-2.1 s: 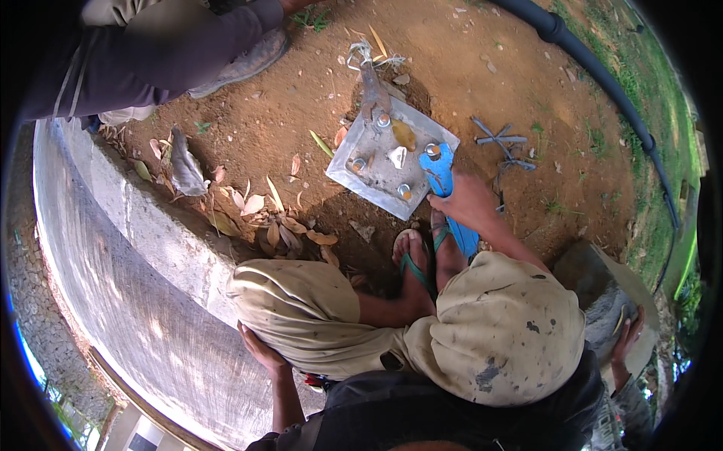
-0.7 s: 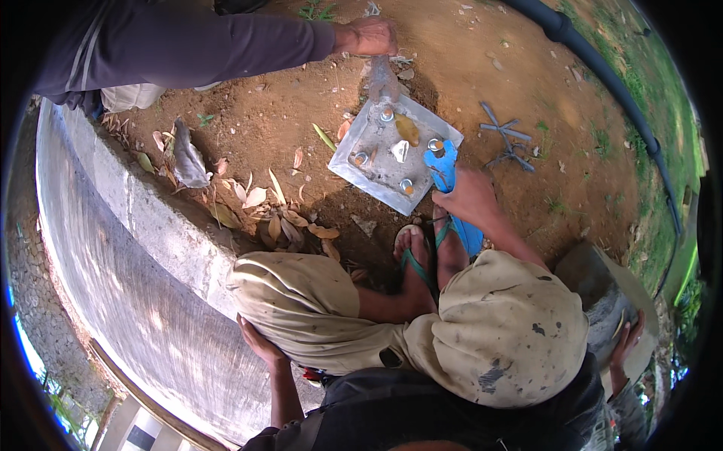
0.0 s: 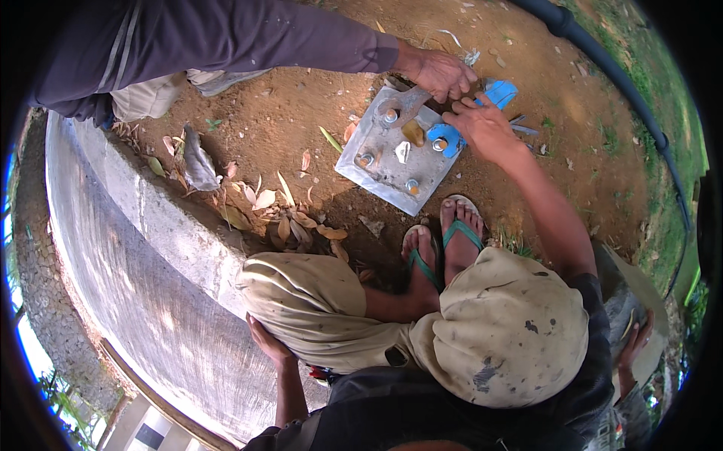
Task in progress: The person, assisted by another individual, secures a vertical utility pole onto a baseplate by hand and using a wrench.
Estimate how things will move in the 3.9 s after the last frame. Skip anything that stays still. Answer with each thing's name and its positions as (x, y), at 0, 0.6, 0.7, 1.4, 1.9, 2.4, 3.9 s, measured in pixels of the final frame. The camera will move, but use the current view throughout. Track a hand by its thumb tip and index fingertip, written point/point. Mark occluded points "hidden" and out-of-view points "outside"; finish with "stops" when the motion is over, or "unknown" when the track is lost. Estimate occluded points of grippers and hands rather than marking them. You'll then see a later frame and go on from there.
blue open-end wrench: (472, 116) (478, 194) (469, 194) (448, 200) (486, 159) (480, 168) (464, 196)
left hand: (251, 318)/(254, 306) (251, 319)/(255, 307) (251, 320)/(254, 307) (267, 325)/(250, 311) (259, 323)/(251, 309) (272, 327)/(252, 312) (252, 322)/(250, 308)
right hand: (465, 126)/(448, 110) (468, 197)/(477, 174) (459, 197)/(471, 177) (429, 191)/(451, 183) (473, 169)/(470, 144) (470, 178)/(474, 146) (464, 219)/(480, 209)

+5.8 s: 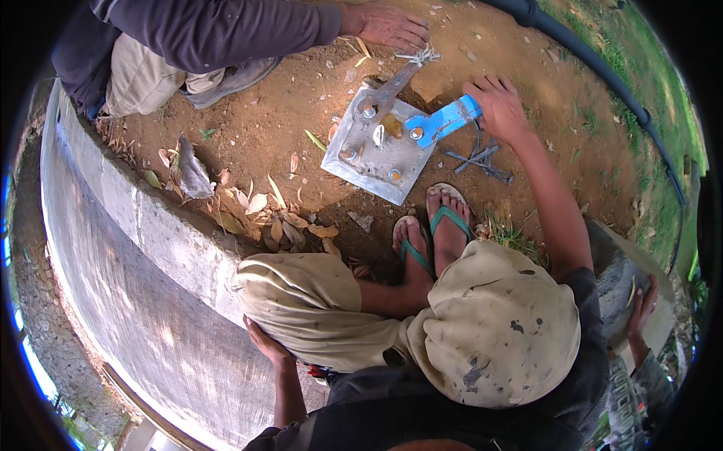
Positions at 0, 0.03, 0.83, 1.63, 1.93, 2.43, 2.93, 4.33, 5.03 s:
blue open-end wrench: (460, 112) (456, 107) (442, 189) (429, 190) (430, 190) (438, 181) (471, 118) (422, 191) (480, 135)
left hand: (249, 324)/(250, 307) (249, 324)/(249, 308) (244, 324)/(246, 308) (251, 325)/(248, 310) (269, 327)/(245, 314) (259, 327)/(247, 314) stops
right hand: (482, 113)/(471, 91) (479, 108)/(467, 87) (435, 211)/(458, 196) (420, 209)/(437, 201) (420, 209)/(438, 203) (434, 202)/(452, 183) (482, 125)/(477, 103) (407, 210)/(421, 195) (484, 149)/(483, 126)

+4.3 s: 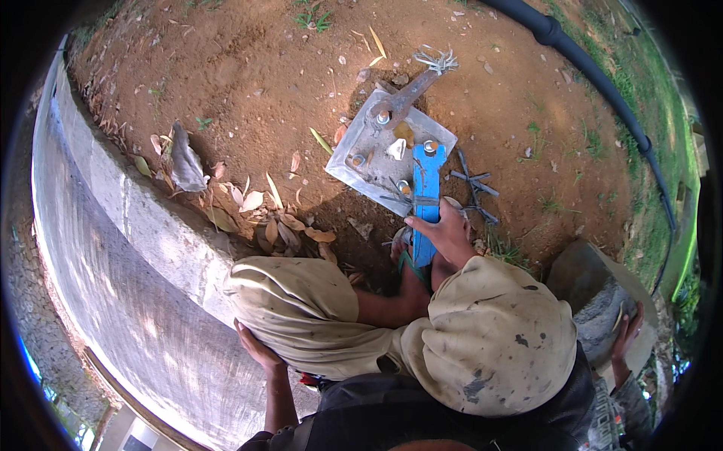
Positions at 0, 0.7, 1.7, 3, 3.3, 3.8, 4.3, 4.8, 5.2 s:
blue open-end wrench: (426, 203) (485, 150) (423, 208) (472, 133) (469, 129) (455, 177) (461, 119) (455, 203) (479, 191)
right hand: (410, 221)/(424, 206) (492, 166)/(494, 143) (410, 220)/(427, 207) (478, 142)/(470, 122) (478, 138)/(469, 119) (462, 191)/(468, 163) (473, 122)/(456, 105) (461, 216)/(469, 187) (478, 201)/(489, 175)

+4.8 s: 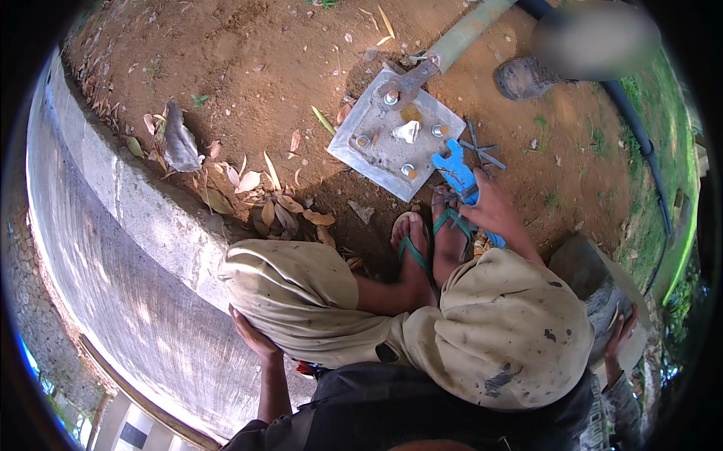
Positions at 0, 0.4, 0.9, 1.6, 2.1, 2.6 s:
blue open-end wrench: (468, 192) (489, 180) (485, 178) (510, 195) stops
left hand: (259, 321)/(235, 308) (246, 318)/(236, 300) (239, 316)/(233, 299) (251, 320)/(231, 305) stops
right hand: (465, 204)/(475, 175) (482, 190)/(494, 165) (471, 184)/(477, 157) (427, 136)/(441, 126) (430, 136)/(443, 125) (430, 139)/(447, 133)

